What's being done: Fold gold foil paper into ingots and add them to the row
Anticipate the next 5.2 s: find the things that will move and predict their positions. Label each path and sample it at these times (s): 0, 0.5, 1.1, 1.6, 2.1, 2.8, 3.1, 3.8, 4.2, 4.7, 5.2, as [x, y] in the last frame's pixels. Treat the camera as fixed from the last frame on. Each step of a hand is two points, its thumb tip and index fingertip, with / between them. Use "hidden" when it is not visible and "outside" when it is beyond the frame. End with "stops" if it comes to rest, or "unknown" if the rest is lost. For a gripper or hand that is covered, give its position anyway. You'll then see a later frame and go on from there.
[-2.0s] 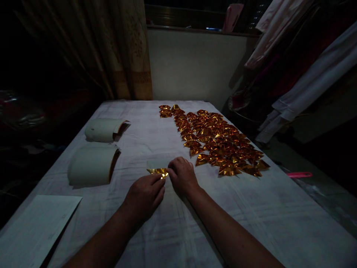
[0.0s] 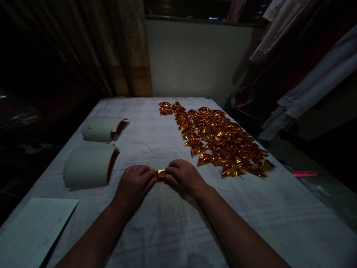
left hand: [157, 178]/[156, 176] [153, 175]/[152, 172] [152, 173]/[151, 169] [151, 175]/[149, 179] [155, 177]/[158, 172] [150, 191]/[154, 179] [154, 185]/[152, 186] [149, 175]/[150, 176] [163, 188]/[172, 175] [164, 190]/[168, 182] [161, 183]/[164, 181]
right hand: [164, 176]/[165, 174] [169, 170]/[168, 168] [168, 168]/[169, 170] [156, 183]/[154, 168] unknown

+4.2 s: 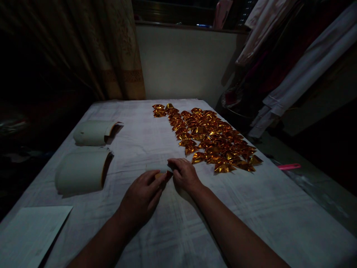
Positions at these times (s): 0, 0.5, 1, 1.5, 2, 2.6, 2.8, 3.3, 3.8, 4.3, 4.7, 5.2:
gold foil paper sheet: [161, 173] [158, 170] [156, 168] [155, 167] [154, 167] [153, 166] [153, 166] [154, 168] stops
left hand: [158, 188]/[167, 175] [160, 190]/[163, 182] [157, 183]/[160, 181] [154, 182]/[161, 176] [152, 180]/[160, 175] [150, 180]/[158, 178] [150, 180]/[157, 179] [151, 183]/[156, 182] [151, 182]/[156, 181] [152, 183]/[157, 180] [154, 184]/[158, 182] [149, 187]/[156, 184]
right hand: [177, 171]/[167, 162] [175, 170]/[165, 161] [170, 168]/[163, 159] [168, 170]/[161, 160] [168, 173]/[160, 161] [161, 173]/[157, 170] [159, 177]/[158, 176] [159, 180]/[158, 179] [158, 173]/[160, 175] [157, 172]/[160, 174] [157, 173]/[161, 174] [162, 169]/[162, 171]

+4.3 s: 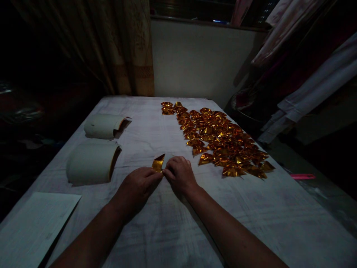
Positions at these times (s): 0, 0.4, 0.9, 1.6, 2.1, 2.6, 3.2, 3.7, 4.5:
left hand: [159, 180]/[164, 177] [160, 181]/[165, 179] [155, 183]/[162, 182] [154, 184]/[160, 185] [158, 182]/[161, 179] [153, 178]/[160, 177] [160, 185]/[166, 181] [159, 187]/[168, 178] [161, 189]/[169, 180]
right hand: [164, 170]/[167, 172] [163, 170]/[167, 172] [168, 167]/[168, 168] [175, 164]/[170, 160] [182, 168]/[173, 156] [170, 169]/[169, 169] [173, 181]/[169, 180] [171, 176]/[171, 176] [176, 173]/[175, 173]

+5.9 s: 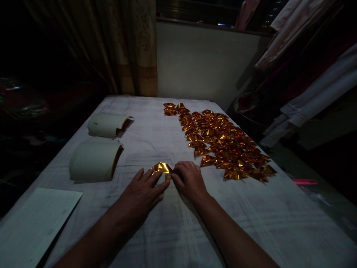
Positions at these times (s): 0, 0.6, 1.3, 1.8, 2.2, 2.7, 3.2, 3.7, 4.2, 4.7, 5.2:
right hand: [174, 174]/[173, 174] [173, 177]/[168, 174] [171, 174]/[170, 174] [171, 174]/[170, 174] [171, 176]/[172, 165] [171, 174]/[173, 162] [172, 172]/[173, 164] stops

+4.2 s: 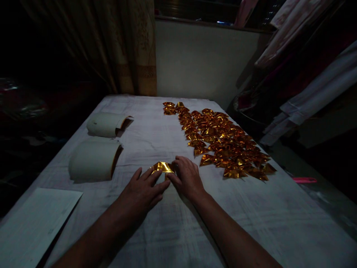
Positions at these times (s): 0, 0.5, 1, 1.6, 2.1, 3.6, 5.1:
left hand: [158, 193]/[168, 182] [159, 192]/[168, 180] [159, 192]/[167, 180] [157, 193]/[167, 182] [158, 193]/[167, 183] [154, 179]/[159, 177] [152, 178]/[161, 168]
right hand: [169, 173]/[171, 165] [170, 175]/[170, 164] [170, 173]/[170, 163] [172, 171]/[168, 165] [168, 179]/[164, 172] [166, 179]/[163, 178] [161, 185]/[160, 168]

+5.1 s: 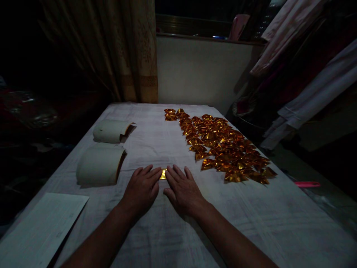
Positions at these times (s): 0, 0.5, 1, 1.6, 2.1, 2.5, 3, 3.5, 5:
left hand: [155, 182]/[164, 172] [165, 185]/[169, 172] [168, 178]/[169, 167] [158, 190]/[162, 175] [158, 181]/[159, 178] [155, 177]/[157, 177] [158, 173]/[158, 169] [164, 189]/[167, 176] [164, 187]/[166, 179]
right hand: [164, 189]/[163, 172] [168, 188]/[169, 171] [168, 188]/[170, 171] [163, 193]/[162, 174] [170, 185]/[169, 173] [173, 177]/[170, 175] [174, 168]/[175, 167] [169, 187]/[167, 171] [174, 183]/[173, 168]

